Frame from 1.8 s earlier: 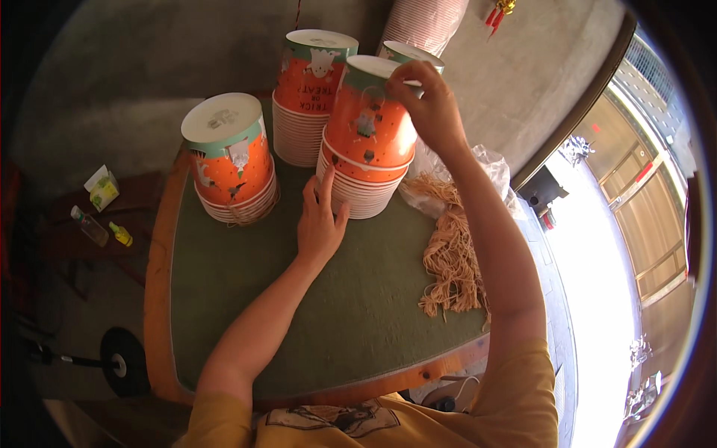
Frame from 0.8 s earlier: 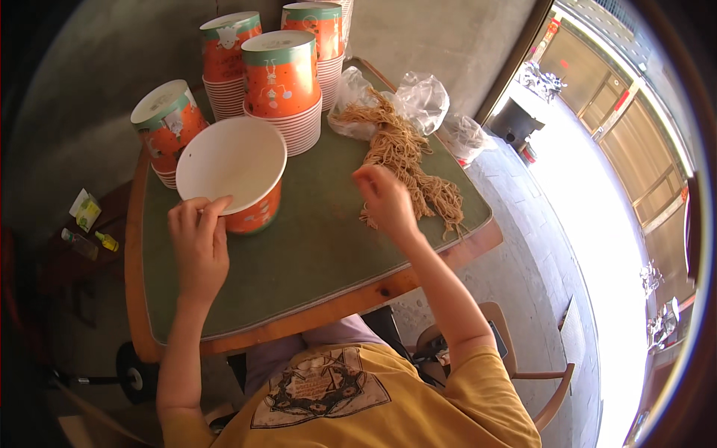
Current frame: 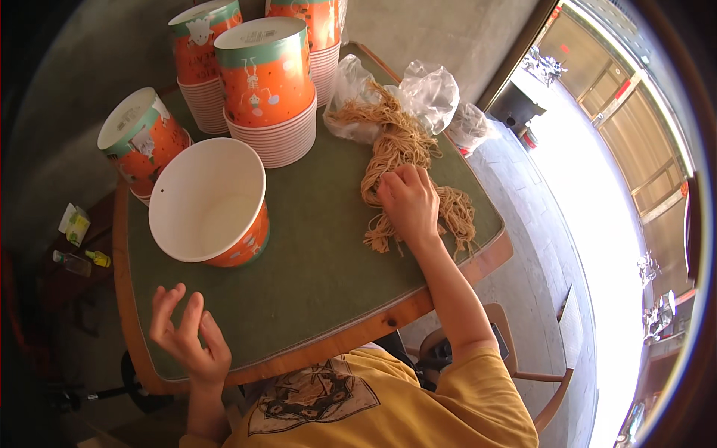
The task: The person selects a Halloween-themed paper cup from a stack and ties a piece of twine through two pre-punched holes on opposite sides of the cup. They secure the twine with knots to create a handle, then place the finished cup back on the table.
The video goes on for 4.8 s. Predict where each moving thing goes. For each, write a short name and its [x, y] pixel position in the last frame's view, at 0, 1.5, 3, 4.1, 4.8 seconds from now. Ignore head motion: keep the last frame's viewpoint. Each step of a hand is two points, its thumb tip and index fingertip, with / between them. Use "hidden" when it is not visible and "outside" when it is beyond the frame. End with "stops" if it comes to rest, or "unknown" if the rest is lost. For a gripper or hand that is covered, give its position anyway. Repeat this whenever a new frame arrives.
orange Halloween paper cup: [211, 202] [211, 202] [213, 174] [217, 197] [215, 196]
single piece of twine: hidden [250, 249] [294, 234] [282, 251] [296, 201]
left hand: [196, 313]/[191, 293] [222, 320]/[228, 302] [203, 204]/[204, 190] [171, 227]/[175, 211] [176, 236]/[177, 221]
right hand: [384, 182]/[387, 181] [232, 329]/[214, 287] [282, 152]/[282, 155] [273, 200]/[270, 206] [262, 249]/[262, 247]

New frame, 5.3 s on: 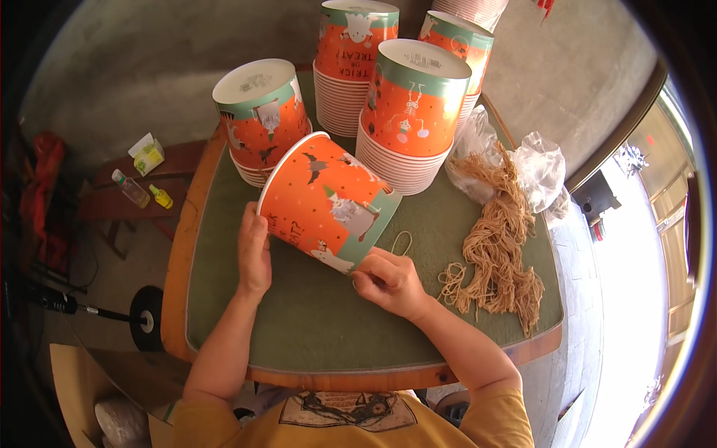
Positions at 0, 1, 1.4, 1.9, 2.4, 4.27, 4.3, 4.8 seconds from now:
orange Halloween paper cup: [327, 204] [324, 215] [306, 206] [309, 207] [309, 195] [334, 188] [334, 184] [320, 182]
single piece of twine: [402, 242] [402, 246] [402, 245] [402, 244] [368, 282] [384, 273] [386, 272] [377, 268]
left hand: [261, 218]/[273, 202] [251, 214]/[261, 203] [231, 204]/[240, 196] [240, 206]/[244, 200] [236, 209]/[241, 202] [289, 200]/[295, 186] [290, 197]/[296, 182] [314, 198]/[339, 173]
right hand: [354, 275]/[357, 272] [342, 295]/[343, 291] [344, 285]/[344, 277] [352, 272]/[352, 264] [363, 248]/[363, 248] [412, 221]/[409, 223] [416, 218]/[412, 220] [352, 207]/[342, 216]

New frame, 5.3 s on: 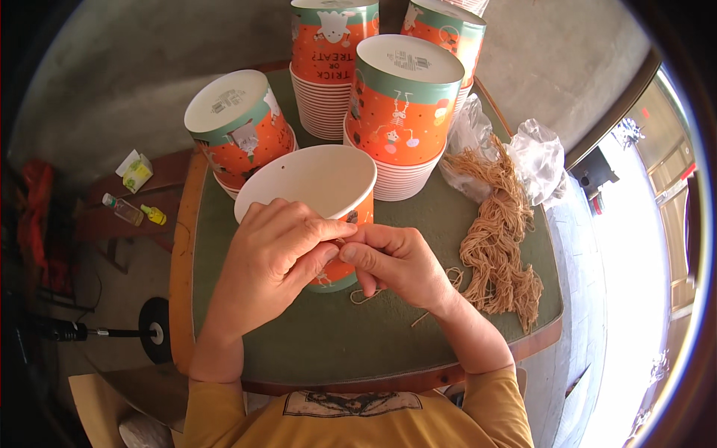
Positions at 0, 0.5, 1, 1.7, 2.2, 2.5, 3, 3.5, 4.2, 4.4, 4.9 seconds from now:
orange Halloween paper cup: [314, 206] [309, 201] [308, 207] [309, 213] [292, 217] [278, 217] [274, 220] [281, 225] [293, 211] stops
single piece of twine: [363, 295] [365, 294] [367, 293] [361, 295] [356, 296] [352, 299] [358, 291] [362, 296] [369, 296] [369, 296] [380, 292]
left hand: [324, 248]/[342, 233] [322, 243]/[322, 240] [318, 246]/[325, 213] [320, 253]/[339, 215] [320, 249]/[331, 244] [322, 242]/[318, 244] [319, 233]/[317, 235] [324, 230]/[324, 241] [342, 250]/[333, 233] [345, 249]/[334, 239] [337, 231]/[341, 231]
right hand: [343, 248]/[338, 264] [343, 246]/[347, 248] [352, 241]/[359, 234] [350, 242]/[357, 236] [344, 250]/[350, 245] [333, 259]/[339, 252] [351, 235]/[334, 252] [335, 244]/[353, 233] [351, 231]/[342, 237] [347, 233]/[339, 237] [369, 221]/[362, 215]

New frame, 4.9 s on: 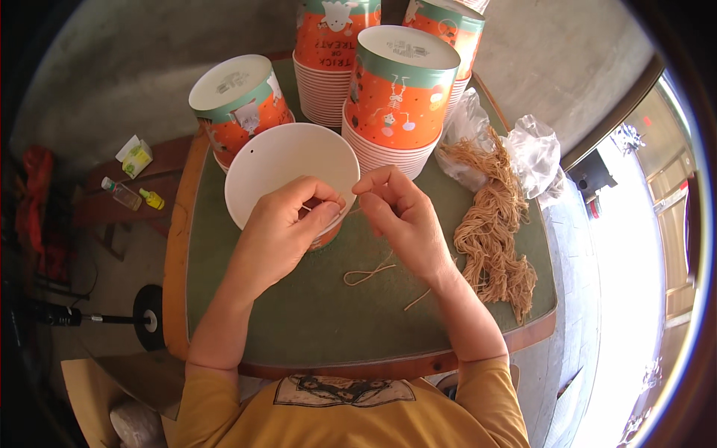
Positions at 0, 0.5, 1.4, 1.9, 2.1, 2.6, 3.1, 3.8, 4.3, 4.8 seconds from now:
left hand: [333, 208]/[337, 209] [333, 200]/[343, 200] [343, 208]/[342, 207] [355, 212]/[354, 213] [346, 207]/[348, 211] [341, 193]/[343, 203] [339, 201]/[343, 202] [338, 203]/[337, 189] [336, 199]/[330, 189] [343, 206]/[337, 198]
right hand: [364, 199]/[358, 194] [366, 205]/[363, 197] [363, 205]/[365, 201] [378, 186]/[369, 183] [379, 179]/[370, 174] [357, 214]/[358, 203] [346, 219]/[350, 211] [361, 204]/[356, 193] [351, 204]/[347, 185] [353, 206]/[356, 200]

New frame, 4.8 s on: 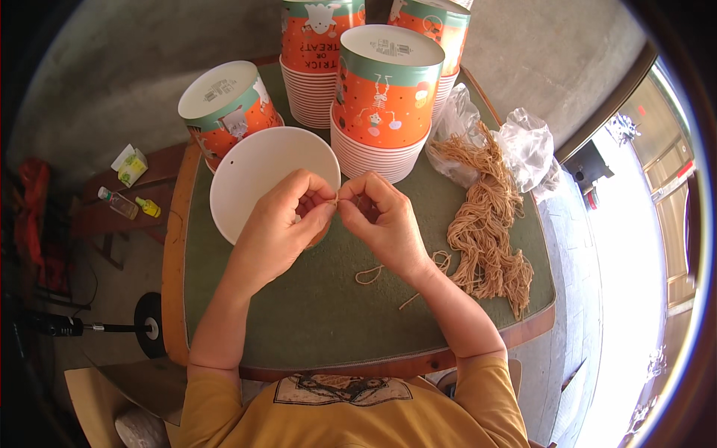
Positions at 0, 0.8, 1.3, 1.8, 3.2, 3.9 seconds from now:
orange Halloween paper cup: [274, 187] [273, 190] [312, 249] [326, 262] stops
single piece of twine: [371, 272] [369, 274] [368, 278] [371, 293] [414, 293] [388, 306]
left hand: [331, 207]/[325, 200] [312, 188]/[313, 193] [352, 265]/[347, 267] [352, 274]/[350, 277] [359, 310]/[358, 302] [359, 302]/[357, 298]
right hand: [341, 207]/[345, 201] [341, 216]/[347, 206] [378, 292]/[381, 284] [383, 310]/[382, 301] [373, 311]/[375, 303] [384, 321]/[385, 309]

